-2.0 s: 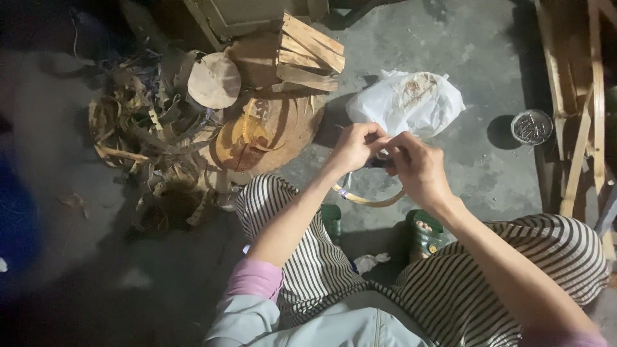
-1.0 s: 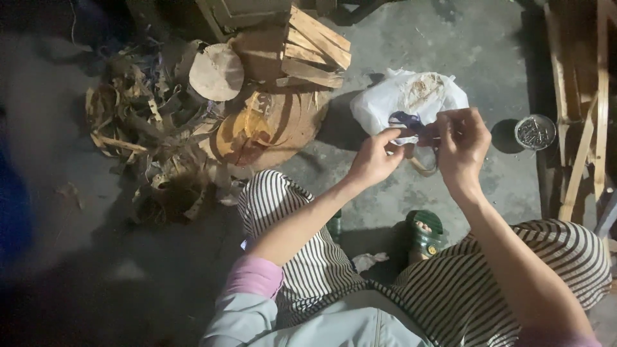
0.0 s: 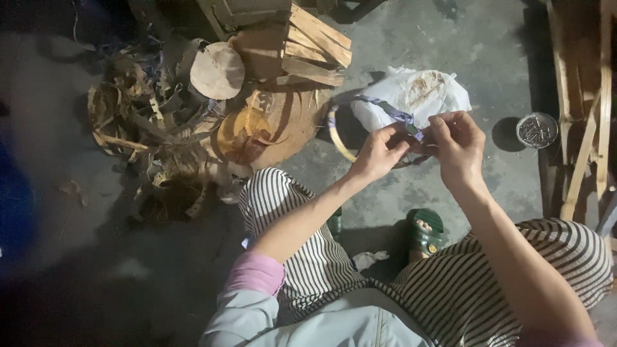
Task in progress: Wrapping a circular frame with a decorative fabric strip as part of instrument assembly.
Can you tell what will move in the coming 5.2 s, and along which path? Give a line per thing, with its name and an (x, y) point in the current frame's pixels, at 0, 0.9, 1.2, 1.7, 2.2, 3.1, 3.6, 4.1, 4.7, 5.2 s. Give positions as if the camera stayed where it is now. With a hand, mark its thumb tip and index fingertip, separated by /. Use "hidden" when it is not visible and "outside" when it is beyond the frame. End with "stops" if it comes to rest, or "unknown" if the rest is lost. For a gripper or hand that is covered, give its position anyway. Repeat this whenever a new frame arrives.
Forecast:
bamboo hoop wrapped in fabric: (378, 130) (385, 128) (389, 130) (387, 123) (383, 98) (368, 71) (363, 77) (386, 129) (369, 95) (367, 91)
purple fabric strip: (415, 132) (411, 126) (411, 127) (411, 128) (412, 111) (409, 92) (412, 102) (405, 113) (402, 109) (401, 109)
left hand: (413, 142)/(415, 140) (417, 137)/(413, 141) (413, 137)/(409, 141) (416, 142)/(409, 147) (414, 135)/(415, 138) (414, 118)/(412, 114) (418, 125)/(412, 119) (404, 121)/(403, 133) (408, 130)/(409, 133) (407, 127)/(408, 130)
right hand: (436, 117)/(434, 119) (437, 113)/(435, 117) (436, 111)/(433, 116) (439, 114)/(436, 119) (445, 105)/(454, 107) (449, 80)/(462, 83) (451, 80)/(455, 85) (437, 89)/(434, 94) (442, 88)/(441, 89) (441, 86)/(437, 89)

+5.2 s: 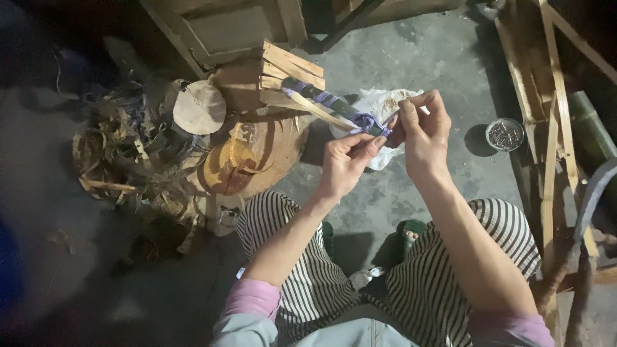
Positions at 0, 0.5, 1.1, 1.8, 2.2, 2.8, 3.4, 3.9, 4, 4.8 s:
bamboo hoop wrapped in fabric: (340, 113) (364, 139) (365, 143) (363, 121) (343, 104) (343, 86) (338, 86) (335, 76) (336, 76) (343, 88)
purple fabric strip: (374, 126) (374, 132) (371, 135) (371, 134) (355, 132) (357, 136) (365, 120) (369, 118) stops
left hand: (381, 142)/(383, 146) (376, 131)/(369, 146) (362, 133)/(359, 145) (367, 130)/(356, 144) (361, 134)/(344, 153) (365, 150)/(343, 170) (383, 135)/(369, 153) (386, 132)/(378, 144) (385, 132)/(379, 143) (389, 134)/(377, 151)
right hand: (407, 102)/(404, 105) (399, 104)/(397, 110) (398, 107)/(395, 114) (400, 109)/(393, 108) (379, 149)/(368, 146) (375, 160)/(371, 149) (385, 132)/(383, 129) (395, 128)/(393, 126) (396, 127)/(394, 126) (397, 128)/(400, 125)

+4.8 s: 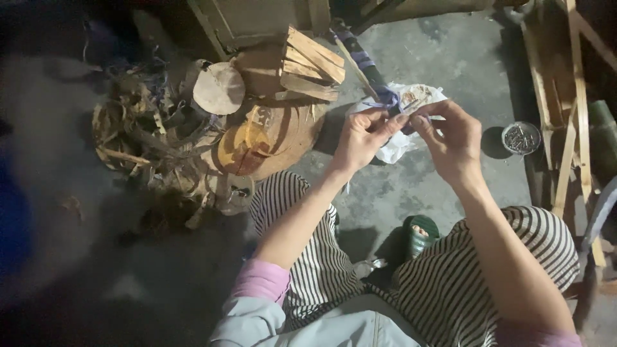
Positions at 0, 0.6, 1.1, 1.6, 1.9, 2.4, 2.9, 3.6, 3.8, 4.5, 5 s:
bamboo hoop wrapped in fabric: (366, 75) (394, 71) (370, 54) (366, 106) (371, 107) (368, 114) (397, 140) (372, 168) (376, 179) (392, 180) (388, 180)
purple fabric strip: (391, 102) (421, 108) (394, 77) (386, 103) (386, 107) (381, 112) (385, 118) (379, 132) (379, 137) (387, 140) (385, 146)
left hand: (408, 121)/(394, 138) (425, 139)/(431, 133) (406, 107)/(405, 109) (397, 100)/(392, 118) (378, 113)/(379, 121) (374, 115)/(371, 126) (383, 121)/(378, 132) (372, 114)/(370, 120) (382, 113)/(383, 117) (389, 121)/(386, 121) (381, 105)/(370, 84)
right hand: (415, 118)/(418, 116) (444, 130)/(448, 125) (426, 94)/(427, 89) (411, 88)/(409, 98) (405, 99)/(405, 106) (398, 97)/(400, 104) (409, 101)/(407, 107) (393, 134)/(390, 137) (391, 133)/(389, 138) (391, 143)/(390, 150) (390, 142)/(388, 148)

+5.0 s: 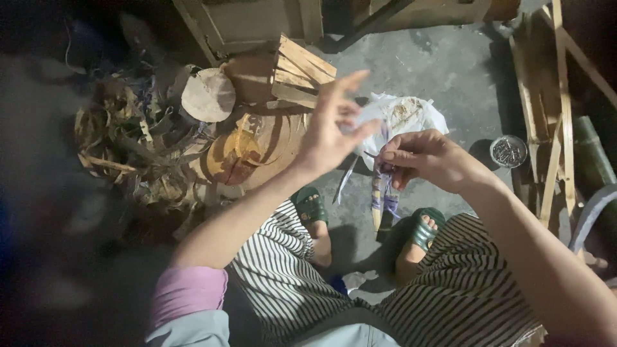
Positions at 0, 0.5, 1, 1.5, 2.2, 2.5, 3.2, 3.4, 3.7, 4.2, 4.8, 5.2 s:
bamboo hoop wrapped in fabric: (385, 193) (381, 157) (377, 126) (390, 116) (380, 100) (382, 105) (392, 114) (394, 115) (387, 102) (396, 110) (395, 128) (406, 130)
purple fabric strip: (382, 159) (387, 133) (388, 133) (391, 131) (388, 127) (392, 131) (393, 131) (396, 134) (397, 127) (404, 127) (397, 133) (394, 134)
left hand: (379, 119)/(369, 97) (383, 148)/(385, 146) (380, 156)/(382, 143) (378, 152)/(380, 146) (377, 146)/(376, 140) (378, 147)/(377, 140) (380, 147)/(381, 139) (383, 148)/(382, 139) (385, 144)/(384, 138) (399, 149)/(400, 120) (391, 151)/(388, 121) (388, 151)/(382, 130)
right hand: (387, 155)/(385, 161) (394, 136)/(390, 143) (399, 136)/(395, 146) (402, 147)/(400, 150) (396, 158)/(394, 139) (400, 150)/(401, 139) (402, 147)/(397, 152) (399, 159)/(397, 157) (402, 153)/(402, 132) (417, 131)/(412, 133) (409, 128)/(408, 136) (406, 137)/(401, 129)

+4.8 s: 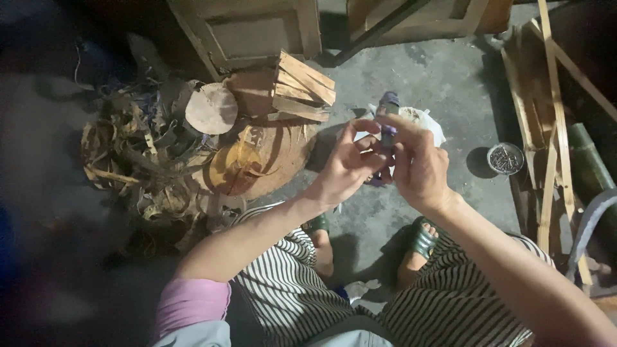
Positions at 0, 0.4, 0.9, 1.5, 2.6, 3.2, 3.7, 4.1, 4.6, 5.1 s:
bamboo hoop wrapped in fabric: (386, 135) (397, 137) (402, 144) (402, 147) (431, 171) (414, 181) (395, 170) (379, 161) (359, 163) (361, 160)
purple fabric strip: (388, 140) (385, 140) (392, 146) (387, 142) (374, 161) (368, 175) (368, 177) (361, 173) stops
left hand: (383, 157)/(379, 128) (379, 157)/(373, 137) (388, 152)/(388, 135) (375, 131)/(379, 133) (362, 138)/(365, 147) (349, 149)/(356, 155) (342, 156)/(348, 161) (339, 158)/(340, 152) (330, 153)/(333, 154) (330, 155)/(336, 156)
right hand: (398, 135)/(398, 142) (397, 143)/(392, 135) (405, 144)/(398, 139) (397, 131)/(396, 128) (399, 188)/(393, 173) (400, 209)/(379, 183) (417, 191)/(401, 172) (401, 185)/(383, 177) (395, 201)/(387, 195) (386, 188)/(383, 185)

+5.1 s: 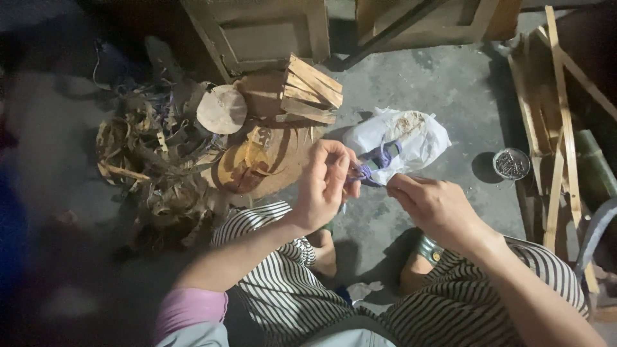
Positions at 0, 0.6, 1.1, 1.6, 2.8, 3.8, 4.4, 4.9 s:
bamboo hoop wrapped in fabric: (371, 162) (389, 163) (404, 153) (398, 163) (397, 163) (409, 160) (420, 149) (386, 153)
purple fabric strip: (366, 173) (383, 180) (386, 180) (383, 185) (377, 188) (380, 175) (383, 168) (372, 163)
left hand: (341, 156)/(347, 157) (366, 178)/(365, 165) (372, 190)/(376, 175) (364, 185)/(375, 182) (366, 182)/(367, 162) (366, 165)/(369, 168) (380, 164)/(376, 164) (365, 156)/(362, 160)
right hand: (394, 191)/(392, 189) (391, 175)/(391, 175) (392, 175)/(389, 174) (387, 178)/(383, 179) (381, 191)/(381, 186) (386, 188)/(384, 170) (385, 180)/(387, 170) (387, 181)/(379, 193)

